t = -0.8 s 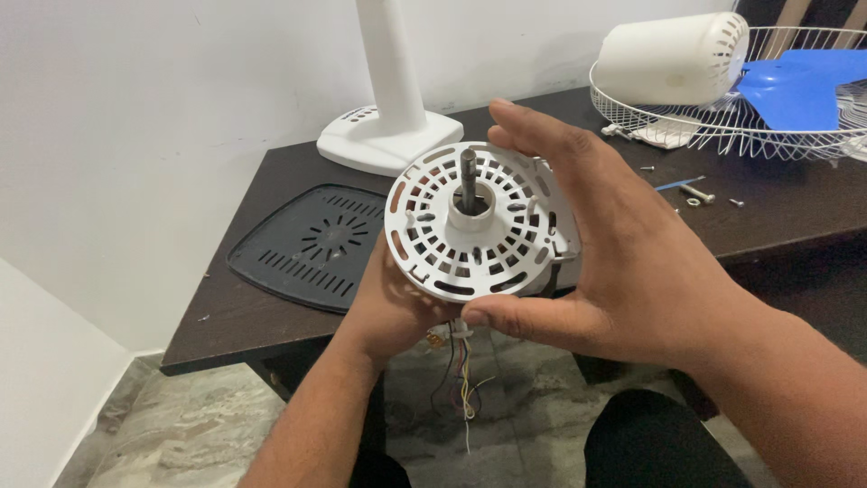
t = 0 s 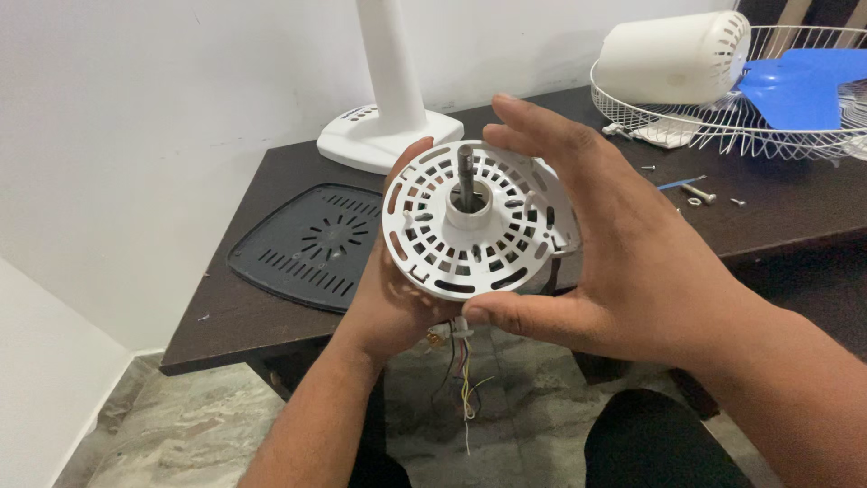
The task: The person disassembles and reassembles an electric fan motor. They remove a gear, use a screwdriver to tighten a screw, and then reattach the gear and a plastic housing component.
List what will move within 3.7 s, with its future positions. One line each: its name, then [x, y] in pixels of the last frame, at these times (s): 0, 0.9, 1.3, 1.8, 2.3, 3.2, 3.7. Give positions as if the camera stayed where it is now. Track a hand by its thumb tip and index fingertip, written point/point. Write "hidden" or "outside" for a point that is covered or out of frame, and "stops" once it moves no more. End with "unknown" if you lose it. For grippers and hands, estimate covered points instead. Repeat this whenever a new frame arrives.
fan motor with white slotted plastic cover: [469, 222] [467, 216] [479, 207] [480, 213] [468, 220] [470, 211] [463, 206]
left hand: [503, 319]/[427, 143] [493, 298]/[452, 203] [520, 291]/[400, 125] [512, 277]/[419, 162] [504, 285]/[413, 177] [505, 277]/[409, 166] [507, 270]/[391, 154]
right hand: [474, 329]/[507, 108] [481, 311]/[514, 104] [492, 299]/[531, 98] [507, 292]/[511, 159] [497, 309]/[499, 196] [495, 289]/[511, 141] [606, 180]/[649, 100]

